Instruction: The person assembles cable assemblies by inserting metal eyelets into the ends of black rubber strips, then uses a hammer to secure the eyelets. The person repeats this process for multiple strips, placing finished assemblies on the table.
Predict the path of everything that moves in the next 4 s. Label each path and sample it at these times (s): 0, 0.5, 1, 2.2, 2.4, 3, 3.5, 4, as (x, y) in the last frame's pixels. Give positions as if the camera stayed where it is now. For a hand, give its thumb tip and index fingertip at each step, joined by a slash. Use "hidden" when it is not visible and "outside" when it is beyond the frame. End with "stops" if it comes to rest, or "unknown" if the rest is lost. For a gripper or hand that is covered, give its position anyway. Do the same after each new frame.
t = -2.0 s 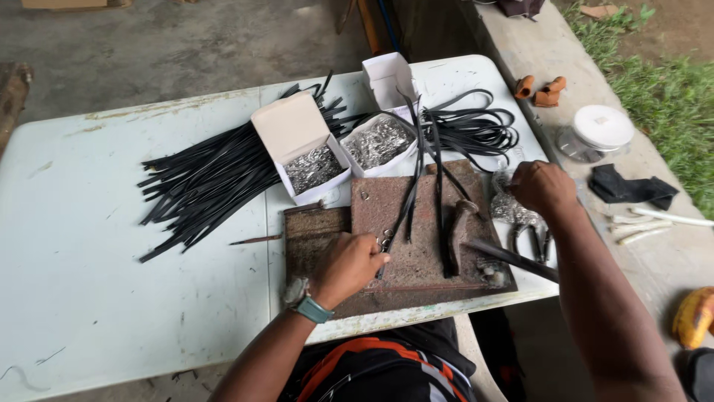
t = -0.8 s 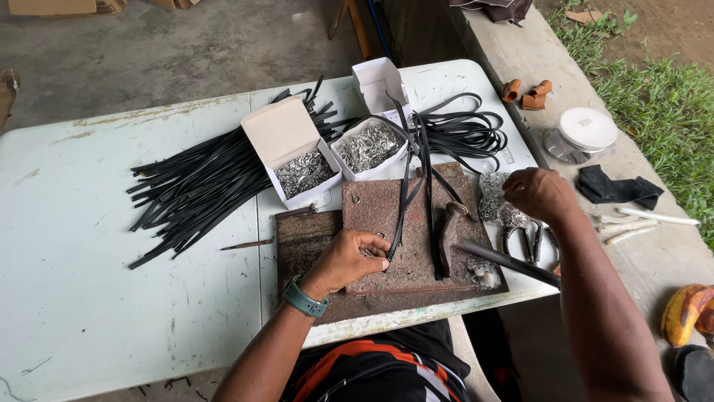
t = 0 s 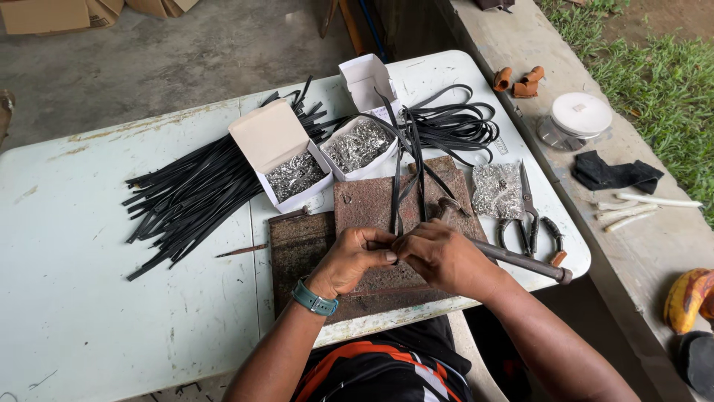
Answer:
black rubber strip: (396, 195) (397, 198) (396, 195) (394, 192) (394, 191) (395, 183) (460, 198) hidden
left hand: (394, 258)/(399, 246) (391, 263)/(396, 249) (389, 248)/(390, 245) (403, 242)/(396, 242) (408, 247)/(400, 248) (399, 239)/(414, 227) (413, 155)/(423, 144) (389, 205)/(391, 208)
right hand: (404, 261)/(406, 256) (449, 222)/(450, 218) (424, 259)/(425, 256) (406, 269)/(410, 264) (407, 266)/(411, 261) (414, 254)/(410, 252) (494, 275)/(494, 267) (482, 204)/(483, 203)

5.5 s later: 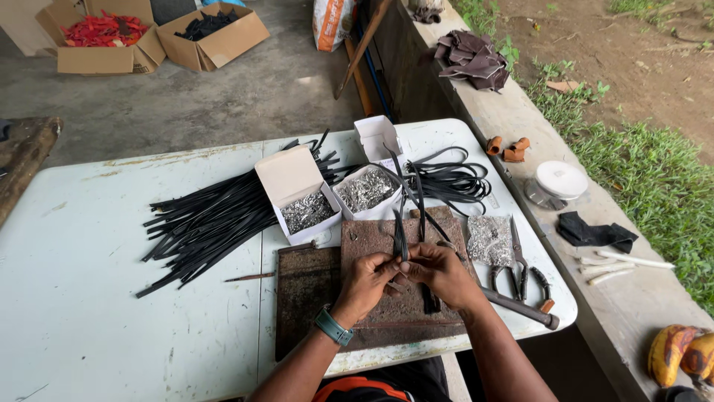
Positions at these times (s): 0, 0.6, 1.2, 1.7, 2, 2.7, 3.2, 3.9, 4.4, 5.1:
black rubber strip: (399, 232) (435, 231) (435, 231) (430, 230) (432, 232) (415, 240) (429, 234) (419, 247) (405, 236) (413, 215)
small metal snap hook: hidden (370, 270) (389, 266) (386, 260) (387, 257) (384, 258) (387, 260) (383, 262) (378, 268) (381, 272)
left hand: (400, 265)/(405, 265) (372, 265)/(368, 265) (386, 270)/(386, 265) (378, 264)/(379, 259) (374, 261)/(378, 256) (374, 258)/(376, 252) (376, 260)/(378, 254) (378, 267)/(378, 259) (376, 275)/(370, 270) (376, 274)/(368, 266)
right hand: (403, 269)/(400, 264) (416, 250)/(418, 249) (410, 252)/(412, 250) (402, 252)/(402, 246) (404, 248)/(404, 243) (397, 253)/(396, 247) (401, 253)/(402, 250) (393, 263)/(394, 259) (383, 264)/(380, 258) (385, 283)/(388, 275)

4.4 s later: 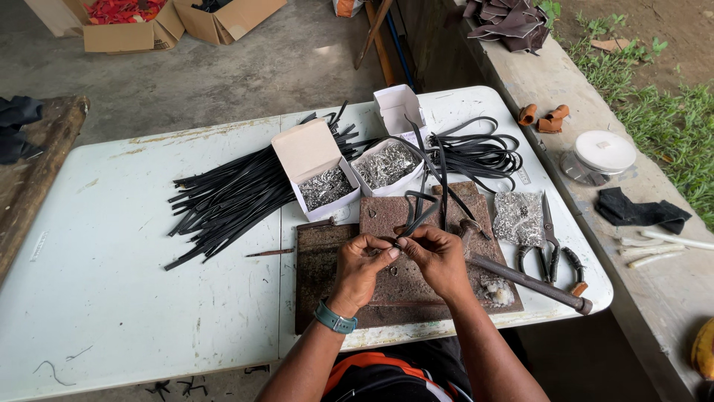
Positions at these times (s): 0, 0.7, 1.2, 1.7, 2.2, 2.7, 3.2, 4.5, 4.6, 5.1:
black rubber strip: (425, 212) (433, 191) (435, 202) (468, 189) (478, 210) (465, 220) (358, 256) (387, 259) (387, 257) (397, 247)
left hand: (394, 253)/(389, 247) (395, 251)/(386, 243) (398, 254)/(391, 242) (396, 254)/(399, 240) (394, 264)/(395, 252) (405, 287)/(405, 283) (328, 274)/(322, 279) (320, 302)/(330, 281) stops
right hand: (401, 241)/(399, 236) (404, 260)/(406, 252) (406, 255)/(408, 246) (407, 254)/(414, 246) (407, 263)/(425, 249) (412, 281)/(426, 238) (401, 212)/(398, 203) (331, 163)/(334, 168) (331, 167)/(329, 170) (335, 271)/(326, 262)

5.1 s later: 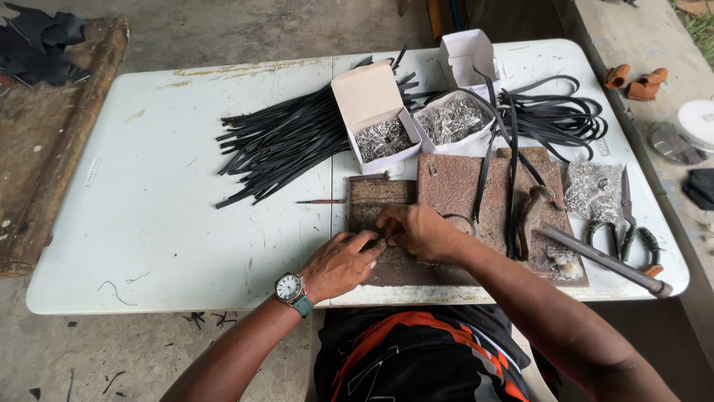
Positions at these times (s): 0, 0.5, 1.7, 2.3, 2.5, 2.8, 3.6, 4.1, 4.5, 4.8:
black rubber strip: (460, 219) (460, 223) (458, 220) (461, 225) (461, 224) (461, 222) (433, 234) stops
claw hammer: (576, 246) (576, 246) (576, 246) (576, 246) (576, 246) (576, 246) (576, 246) (563, 241) (560, 237) (603, 213)
metal setting punch: (369, 176) (369, 176) (371, 181) (379, 180) (375, 179) (374, 179) (365, 169) (366, 230) (365, 231) (371, 239)
left hand: (373, 267)/(382, 244) (371, 272)/(376, 250) (353, 190)/(359, 184) (371, 188)/(371, 179) (364, 178)/(366, 177) (356, 183)/(356, 181) (367, 186)/(365, 178) (378, 242)/(375, 236) (376, 241)/(374, 234) (379, 246)/(376, 240)
right hand: (391, 236)/(382, 225) (391, 241)/(384, 222) (387, 249)/(397, 230) (394, 252)/(391, 234) (394, 252)/(391, 235) (396, 251)/(392, 234) (442, 249)/(448, 222) (564, 254)/(577, 242) (567, 252)/(574, 240) (586, 242)/(593, 234)

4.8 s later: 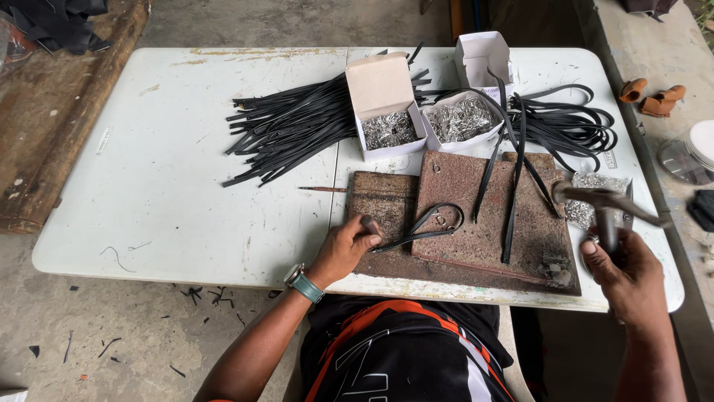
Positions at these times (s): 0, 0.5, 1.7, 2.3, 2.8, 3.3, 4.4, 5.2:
black rubber strip: (431, 223) (431, 223) (449, 208) (449, 206) (445, 218) (426, 226) stops
claw hammer: (605, 218) (507, 229) (542, 244) (542, 244) (542, 244) (542, 244) (645, 59) (553, 229)
metal setting punch: (369, 226) (373, 234) (359, 226) (359, 223) (354, 212) (359, 216) (366, 225) (343, 153)
left hand: (378, 235)/(375, 229) (381, 248)/(377, 241) (366, 231)/(357, 221) (364, 233)/(355, 223) (362, 219)/(357, 209) (370, 227)/(366, 221) (374, 233)/(370, 228) (333, 156)/(336, 158)
right hand: (585, 246)/(593, 239) (509, 261)/(507, 239) (382, 238)/(383, 226) (378, 229)/(385, 222) (386, 253)/(375, 232) (486, 245)/(494, 218) (528, 125)/(539, 116) (568, 246)/(572, 223)

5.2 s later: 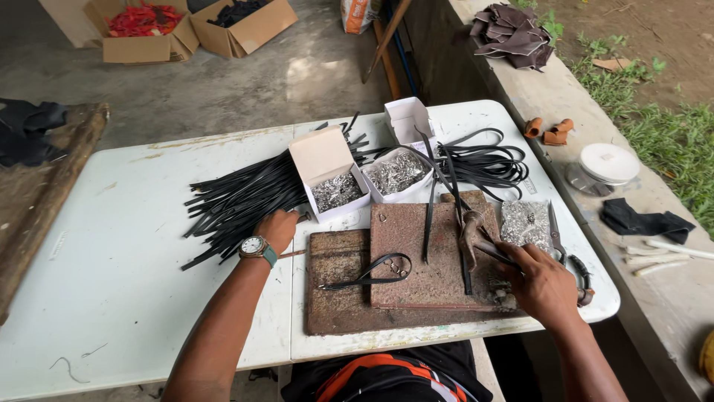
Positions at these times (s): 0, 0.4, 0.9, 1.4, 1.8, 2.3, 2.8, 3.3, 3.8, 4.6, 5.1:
black rubber strip: (379, 270) (379, 270) (356, 281) (360, 295) (480, 195) (475, 166) hidden hidden hidden hidden hidden
black rubber strip: (430, 218) (430, 218) (430, 218) (430, 218) (430, 218) (430, 218) (430, 218) (430, 218) (434, 201) (431, 212) (428, 207)
claw hammer: (493, 252) (501, 267) (509, 271) stops
left hand: (288, 221)/(292, 222) (297, 237)/(298, 227) (331, 291)/(331, 283) (353, 307)/(355, 295) (364, 288)/(364, 265) (341, 289)/(338, 276) (331, 292)/(327, 280) (411, 253)/(407, 253) (432, 245)/(422, 245) (416, 264)/(413, 262) (416, 260)/(417, 251)
right hand: (502, 265)/(500, 245) (509, 281)/(502, 258) (349, 293)/(344, 264) (364, 310)/(359, 298) (488, 207)/(478, 207) (475, 179)/(472, 175) (483, 178)/(484, 179) (533, 220)/(530, 217) (518, 217)/(522, 216) (518, 200)/(518, 200) (512, 208)/(514, 205)

